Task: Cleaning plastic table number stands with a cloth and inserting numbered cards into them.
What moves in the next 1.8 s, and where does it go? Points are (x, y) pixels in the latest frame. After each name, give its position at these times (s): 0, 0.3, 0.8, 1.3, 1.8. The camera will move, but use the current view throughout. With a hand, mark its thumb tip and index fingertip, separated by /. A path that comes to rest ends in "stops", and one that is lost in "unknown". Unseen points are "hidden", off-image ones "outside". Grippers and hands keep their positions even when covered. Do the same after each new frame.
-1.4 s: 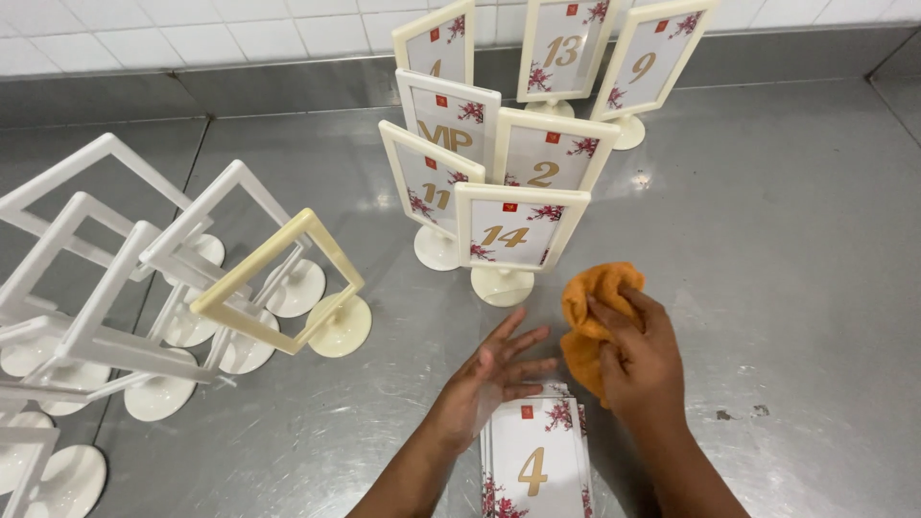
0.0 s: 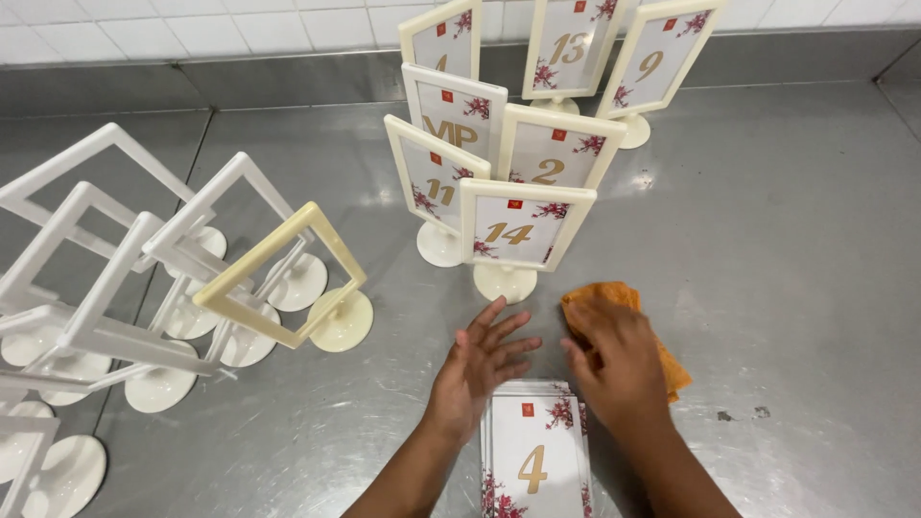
orange cloth: (622, 334) (600, 332) (501, 395) (498, 405) (501, 372)
left hand: (458, 331)/(503, 298) (453, 332)/(506, 298) (445, 339)/(496, 298) (426, 328)/(484, 286) (439, 331)/(493, 289)
right hand: (568, 344)/(572, 310) (616, 345)/(607, 299) (526, 408)/(488, 389) (508, 422)/(480, 409) (511, 403)/(489, 373)

